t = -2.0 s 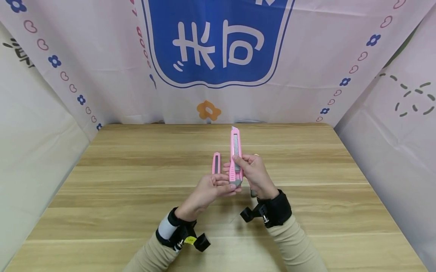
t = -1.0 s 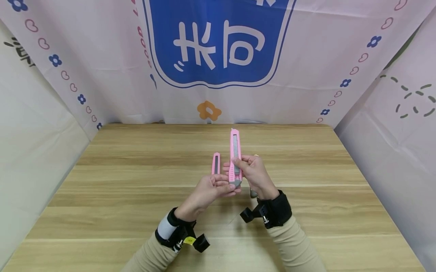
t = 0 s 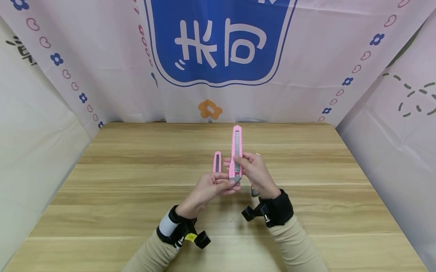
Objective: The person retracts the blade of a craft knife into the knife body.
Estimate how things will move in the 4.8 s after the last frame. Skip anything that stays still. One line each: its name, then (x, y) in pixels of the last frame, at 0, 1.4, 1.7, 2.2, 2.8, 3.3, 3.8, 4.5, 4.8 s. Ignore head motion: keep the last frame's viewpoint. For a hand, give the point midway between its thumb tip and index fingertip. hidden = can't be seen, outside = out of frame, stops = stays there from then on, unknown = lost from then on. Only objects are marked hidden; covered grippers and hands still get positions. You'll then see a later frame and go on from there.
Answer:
pink craft knife: (236, 155) (236, 154) (235, 154) (235, 154) (235, 153) (232, 153) (229, 155) (227, 154) (213, 157)
left hand: (229, 181) (228, 181) (228, 181) (228, 181) (228, 179) (224, 172) (223, 172) (220, 172) (205, 175)
right hand: (227, 154) (227, 158) (226, 158) (227, 158) (227, 158) (224, 159) (220, 161) (224, 156) (226, 155)

